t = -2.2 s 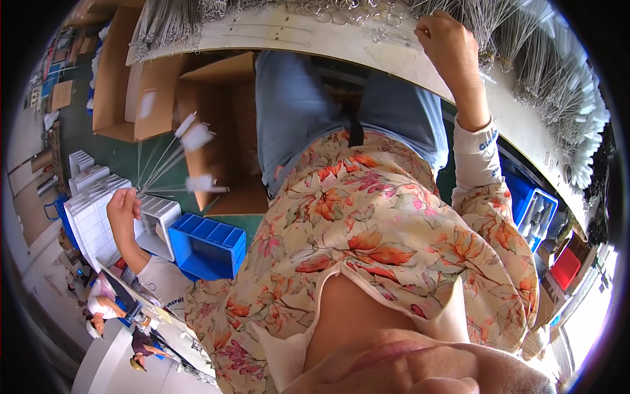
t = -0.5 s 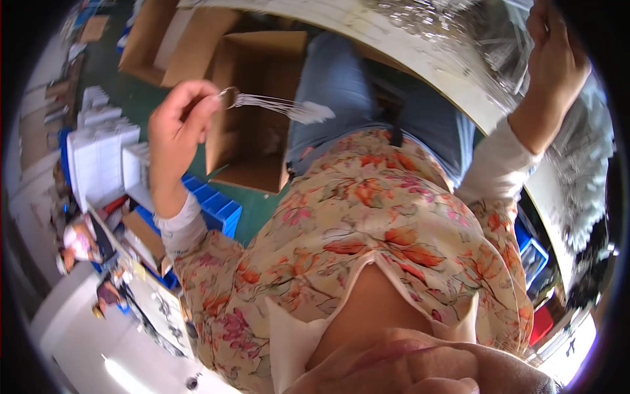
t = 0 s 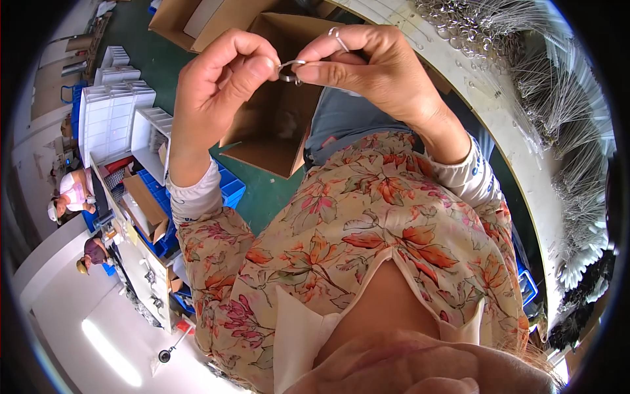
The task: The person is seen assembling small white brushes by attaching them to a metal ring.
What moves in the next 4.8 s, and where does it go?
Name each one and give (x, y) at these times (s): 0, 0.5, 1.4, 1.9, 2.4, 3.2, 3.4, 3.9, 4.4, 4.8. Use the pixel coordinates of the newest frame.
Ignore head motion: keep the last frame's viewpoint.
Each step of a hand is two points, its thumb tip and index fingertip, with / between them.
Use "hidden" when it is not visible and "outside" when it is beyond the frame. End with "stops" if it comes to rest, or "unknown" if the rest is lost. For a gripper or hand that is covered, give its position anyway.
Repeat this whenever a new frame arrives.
bunch of small white wire brushes: (295, 81) (312, 80) (324, 76) (326, 72) (343, 59) (323, 51) (401, 75) (431, 87) (471, 116) (483, 137)
metal ring: (338, 38) (352, 40) (329, 42) (316, 43) (334, 26) (287, 31) (275, 49) (289, 99) (353, 114) hidden
left hand: (273, 59)/(276, 56) (284, 44)/(289, 37) (280, 27)/(285, 20) (304, 32)/(305, 25) (324, 45)/(319, 29) (270, 38)/(285, 37) (257, 52)/(270, 53) (296, 107)/(309, 114) (342, 93)/(344, 114) (427, 57)/(425, 50)
right hand: (303, 73)/(297, 65) (316, 66)/(310, 46) (335, 65)/(325, 43) (332, 55)/(324, 41) (336, 23)/(336, 34) (294, 59)/(297, 33) (286, 64)/(286, 54) (318, 109)/(312, 101) (376, 129)/(374, 124) (493, 88)/(480, 98)

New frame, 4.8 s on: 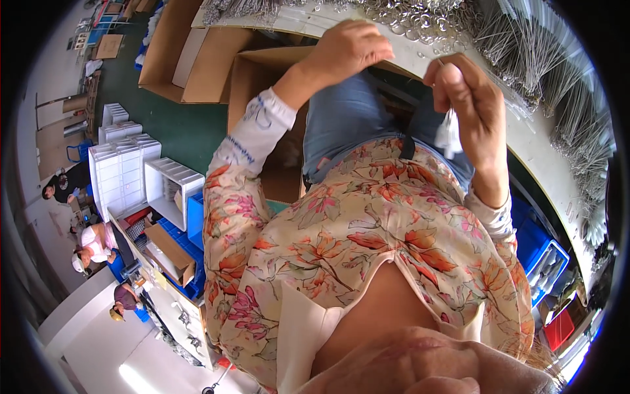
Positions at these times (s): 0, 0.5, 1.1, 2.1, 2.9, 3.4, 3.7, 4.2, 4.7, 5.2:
bunch of small white wire brushes: (450, 123) (411, 79) (264, 130) hidden hidden hidden hidden hidden hidden hidden
bunch of small white wire brushes: hidden hidden hidden hidden hidden (168, 58) (267, 76) (305, 80) (309, 83) (311, 81)
left hand: (389, 59)/(385, 53) (354, 62)/(366, 66) (266, 130)/(268, 128) outside unknown
right hand: (444, 70)/(438, 85) (435, 84)/(429, 104) (329, 148)/(317, 140) (408, 24)/(405, 23) outside (319, 68)/(277, 127) (283, 90)/(267, 91) (315, 102)/(306, 96) (321, 97)/(315, 92) (323, 96)/(320, 88)

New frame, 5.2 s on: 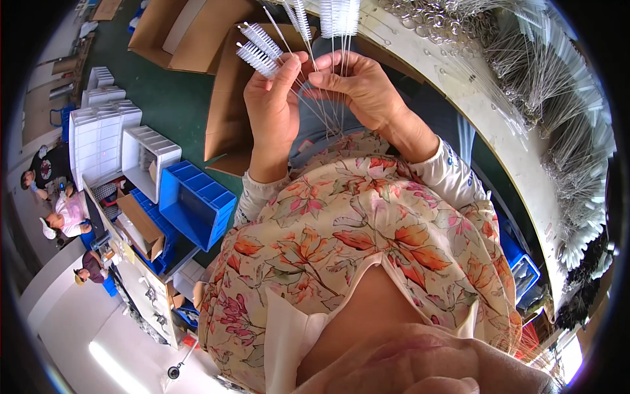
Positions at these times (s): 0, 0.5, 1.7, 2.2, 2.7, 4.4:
bunch of small white wire brushes: (308, 57) (307, 61) (332, 63) (295, 147) (180, 98) (247, 62)
left hand: (291, 64)/(292, 57) (302, 70)/(300, 60) (245, 96)/(264, 90) (247, 91)/(261, 88) (142, 103)/(149, 90) (204, 52)/(210, 45)
right hand: (318, 74)/(316, 66) (311, 83)/(311, 75) (316, 58)/(321, 47) (278, 149)/(254, 149) (332, 133)/(325, 122) (485, 20)/(473, 14)

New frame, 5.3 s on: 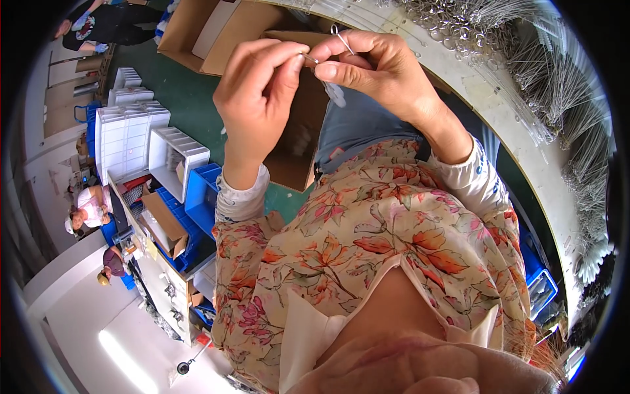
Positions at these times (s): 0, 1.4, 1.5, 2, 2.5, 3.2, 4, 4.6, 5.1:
bunch of small white wire brushes: (327, 83) (320, 69) (339, 91) (337, 92) (328, 85) (339, 75) (340, 98) (343, 79) (335, 88)
metal ring: (342, 39) (361, 38) (355, 43) (339, 55) (363, 46) (346, 70) (366, 52) (347, 30) (335, 47)
left hand: (299, 55)/(297, 46) (308, 65)/(310, 59) (307, 60)/(309, 53) (288, 64)/(293, 55) (285, 49)/(296, 50) (295, 56)/(301, 45) (311, 69)/(312, 55) (297, 54)/(305, 50) (296, 50)/(307, 43)
right hand: (321, 71)/(315, 68) (331, 67)/(328, 62) (329, 73)/(326, 68) (317, 92)/(311, 73) (326, 79)/(329, 58) (327, 86)/(324, 69) (331, 82)/(327, 71) (337, 52)/(324, 29) (337, 78)/(325, 60)

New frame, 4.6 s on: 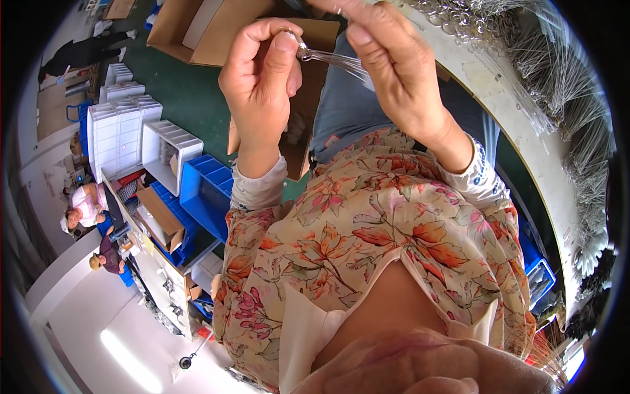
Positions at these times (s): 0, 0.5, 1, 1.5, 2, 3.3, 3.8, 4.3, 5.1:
bunch of small white wire brushes: (337, 61) (328, 71) (335, 79) (351, 54) (336, 60) (492, 119) (484, 122) (390, 33) (269, 109)
metal ring: (340, 9) (327, 27) (316, 45) (328, 25) (308, 29) hidden (510, 119) (410, 20) hidden
left hand: (287, 36)/(295, 32) (285, 32)/(297, 25) (308, 35)/(306, 28) (321, 39)/(316, 30) (283, 33)/(297, 32) (361, 50)/(365, 76) (421, 27)/(420, 23) (385, 52)/(394, 31) (303, 102)/(304, 96)
right hand: (330, 33)/(315, 8) (330, 61)/(316, 41) (333, 60)/(326, 44) (339, 24)/(337, 33) (336, 48)/(341, 44) (392, 86)/(392, 76) (527, 121)/(491, 127) (434, 11)/(409, 18) (344, 88)/(334, 93)

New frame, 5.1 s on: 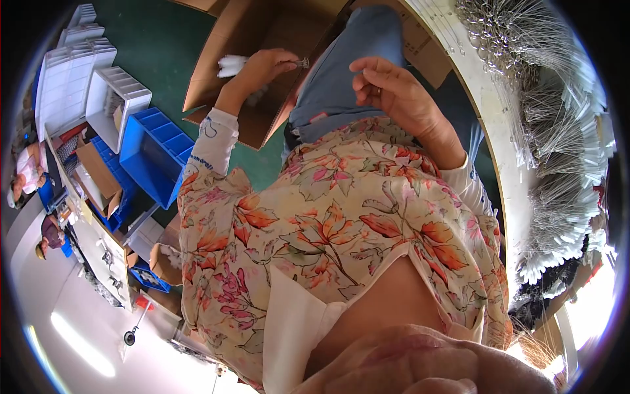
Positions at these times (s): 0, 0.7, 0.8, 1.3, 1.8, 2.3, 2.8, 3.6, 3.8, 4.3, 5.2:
bunch of small white wire brushes: (254, 65) (263, 89) (258, 86) hidden hidden hidden hidden hidden hidden hidden hidden
bunch of small white wire brushes: hidden hidden hidden hidden hidden (527, 19) hidden hidden hidden outside outside
left hand: (295, 66)/(296, 59) (266, 106)/(267, 98) (249, 78)/(248, 73) unknown
right hand: (372, 70)/(353, 70) (370, 69)/(361, 71) (368, 70)/(356, 73) (435, 83)/(424, 80) (464, 106)/(455, 100) (542, 55)/(525, 31) unknown

